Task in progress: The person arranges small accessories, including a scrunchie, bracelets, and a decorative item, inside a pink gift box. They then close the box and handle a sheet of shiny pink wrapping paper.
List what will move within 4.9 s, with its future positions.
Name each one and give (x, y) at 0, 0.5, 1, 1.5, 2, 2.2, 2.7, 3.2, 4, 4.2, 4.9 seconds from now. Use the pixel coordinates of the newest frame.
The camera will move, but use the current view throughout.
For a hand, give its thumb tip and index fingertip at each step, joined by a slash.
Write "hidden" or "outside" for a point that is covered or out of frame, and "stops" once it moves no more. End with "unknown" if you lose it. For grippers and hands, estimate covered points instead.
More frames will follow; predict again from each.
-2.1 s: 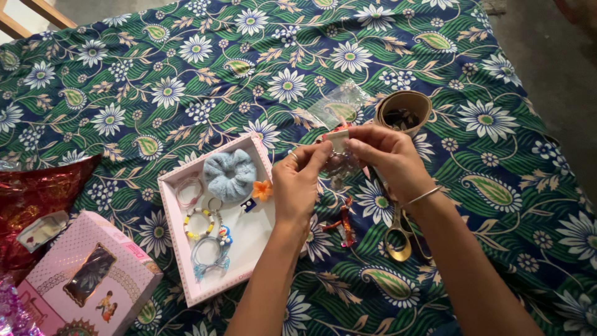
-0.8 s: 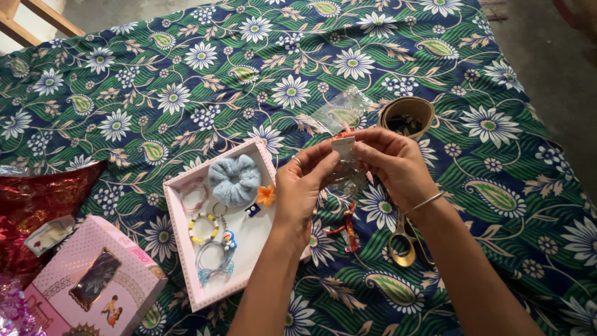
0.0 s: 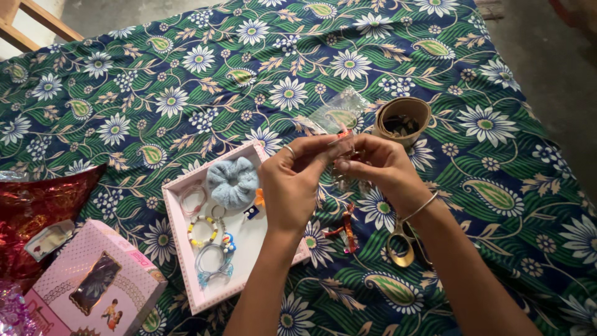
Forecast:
silver earrings on a card: (343, 163) (335, 149) (341, 157) (343, 160) (335, 152) (332, 160) (326, 166) (322, 162) (309, 148) (300, 142) (348, 161)
left hand: (331, 151)/(331, 139) (318, 142)/(318, 132) (329, 146)/(329, 136) (335, 145)/(335, 135) (324, 138)/(324, 127) (312, 138)/(312, 128) (292, 139)/(294, 139) (284, 136)/(288, 134) (284, 130)/(282, 130) (281, 129)/(279, 123) (343, 143)/(346, 132)
right hand: (342, 165)/(340, 150) (345, 156)/(342, 141) (349, 149)/(349, 135) (356, 147)/(350, 139) (351, 158)/(344, 148) (359, 146)/(352, 145) (368, 135)/(346, 152) (377, 130)/(351, 149) (383, 138)/(367, 144) (381, 138)/(367, 145) (353, 149)/(354, 134)

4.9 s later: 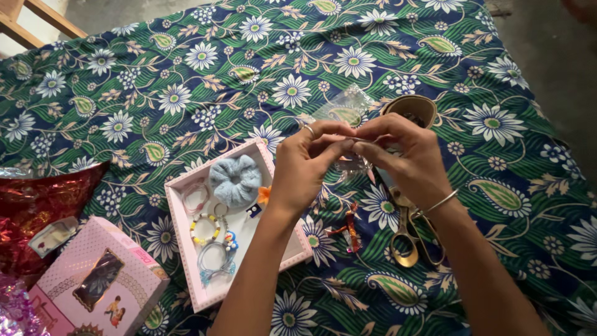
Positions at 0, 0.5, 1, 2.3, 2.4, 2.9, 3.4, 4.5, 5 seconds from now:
silver earrings on a card: (352, 161) (372, 152) (364, 149) (350, 207) (322, 213) (270, 255) (237, 290) (223, 289) (212, 303)
small clear plastic pouch: (342, 107) (342, 107) (346, 105) (288, 171) (286, 180) (223, 212) (184, 254) (129, 292) (155, 295)
left hand: (348, 142)/(351, 131) (326, 127)/(316, 109) (345, 126)/(323, 91) (287, 170)/(270, 148) (275, 181)/(272, 161) (219, 218)/(244, 203) (174, 250)/(201, 231) (182, 316)/(50, 271) (199, 304)/(72, 276)
right hand: (357, 149)/(358, 134) (382, 131)/(387, 124) (374, 133)/(378, 127) (358, 181)/(346, 183) (345, 190)/(332, 193) (255, 269)/(265, 239) (215, 296)/(218, 264) (206, 267)/(212, 249) (202, 286)/(203, 271)

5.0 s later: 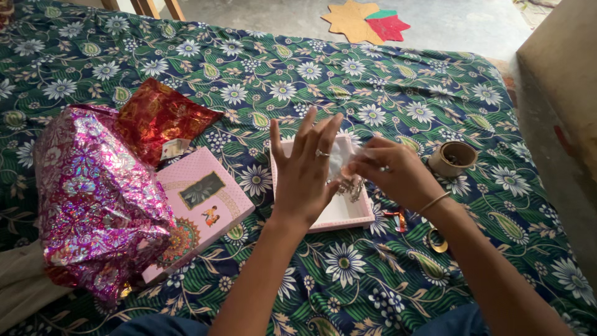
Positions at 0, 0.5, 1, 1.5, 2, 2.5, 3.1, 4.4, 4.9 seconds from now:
silver earrings on a card: (352, 185) (343, 183) (341, 188) (343, 188) (345, 186) (350, 185) (348, 179) (367, 127) (349, 146)
small clear plastic pouch: (341, 157) (332, 166) (333, 166) (336, 170) (337, 174) (344, 179) (345, 181) (333, 180) (340, 183)
left hand: (346, 181)/(336, 117) (338, 188)/(322, 150) (336, 183)/(329, 148) (346, 194)/(336, 152) (338, 182)/(332, 157) (347, 190)/(339, 156) (356, 180)/(341, 157) (340, 190)/(317, 164) (358, 202)/(334, 169)
right hand: (355, 169)/(351, 165) (346, 164)/(349, 157) (336, 175)/(343, 161) (337, 176)/(344, 165) (342, 173)/(347, 161) (346, 165)/(357, 158) (347, 161)/(354, 156) (379, 109)/(374, 72) (362, 123)/(350, 107)

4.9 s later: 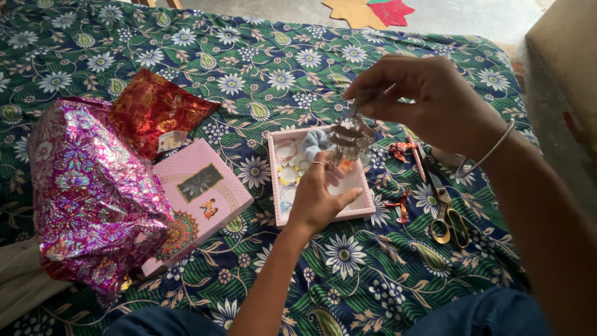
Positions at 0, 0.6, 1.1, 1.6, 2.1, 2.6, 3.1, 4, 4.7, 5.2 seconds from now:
silver earrings on a card: (351, 135) (366, 133) (357, 129) (364, 128) (372, 113) (360, 121) (351, 125) (355, 153) (352, 143) (349, 130)
small clear plastic pouch: (341, 174) (349, 173) (354, 168) (356, 162) (347, 153) (349, 148) (340, 155) (342, 170) (347, 164) (341, 153)
left hand: (360, 193)/(335, 159) (359, 197)/(357, 166) (363, 194)/(371, 169) (359, 192)/(372, 167) (348, 176)/(367, 154) (342, 169)/(365, 143) (342, 152)/(360, 144) (338, 153)/(360, 171) (375, 178)/(316, 126) (353, 162)/(328, 134)
right hand: (364, 111)/(352, 94) (383, 114)/(365, 103) (379, 101)/(360, 83) (392, 98)/(369, 79) (400, 82)/(374, 62) (382, 96)/(357, 81) (365, 104)/(345, 92) (354, 158)/(351, 142) (354, 137)/(353, 124) (356, 123)/(343, 108)

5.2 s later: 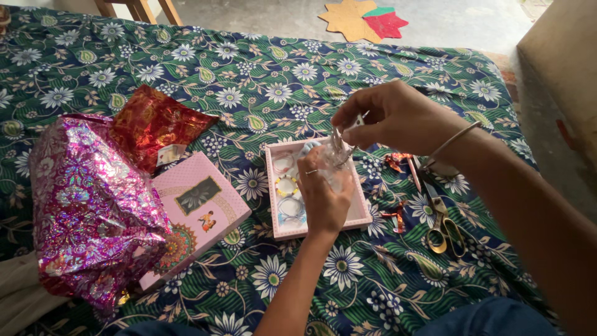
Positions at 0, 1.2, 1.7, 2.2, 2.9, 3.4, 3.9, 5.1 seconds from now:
silver earrings on a card: (342, 145) (352, 116) (345, 122) (340, 132) (341, 139) (337, 140) (331, 142) (336, 149)
small clear plastic pouch: (336, 166) (336, 156) (338, 156) (335, 155) (334, 155) (336, 155) (332, 154) (332, 150)
left hand: (348, 175)/(323, 148) (362, 176)/(324, 137) (369, 177)/(329, 136) (369, 174)/(326, 132) (368, 171)/(329, 127) (365, 167)/(320, 125) (361, 165)/(320, 126) (356, 165)/(318, 126)
right hand: (348, 138)/(336, 124) (360, 103)/(352, 71) (353, 108)/(344, 80) (345, 128)/(332, 104) (347, 135)/(332, 116) (335, 130)/(326, 110) (331, 129)/(323, 112) (344, 141)/(332, 125)

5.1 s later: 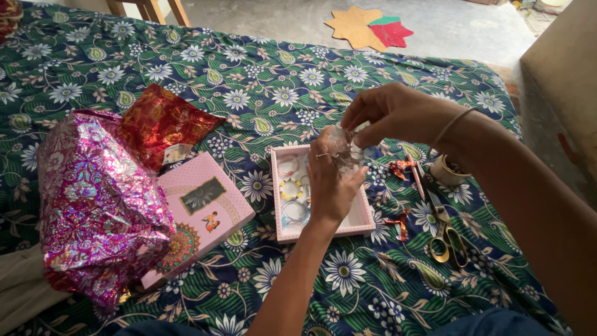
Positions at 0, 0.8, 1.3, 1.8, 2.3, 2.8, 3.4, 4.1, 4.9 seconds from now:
silver earrings on a card: (348, 151) (347, 155) (347, 155) (348, 157) (349, 154) (349, 157) (349, 159) (349, 158) (345, 178)
small clear plastic pouch: (342, 152) (343, 155) (345, 153) (348, 154) (347, 152) (349, 153) (348, 155) (349, 154) (346, 171)
left hand: (365, 169)/(329, 128) (366, 168)/(331, 127) (365, 168)/(343, 130) (366, 168)/(335, 128) (363, 167)/(332, 126) (366, 165)/(332, 125) (364, 167)/(333, 129) (369, 168)/(339, 129) (348, 182)/(359, 136)
right hand: (356, 143)/(344, 128) (359, 144)/(342, 134) (350, 147)/(343, 117) (350, 146)/(342, 112) (350, 151)/(344, 135) (349, 149)/(346, 128) (351, 153)/(347, 141) (352, 124)/(345, 128) (359, 157)/(347, 148)

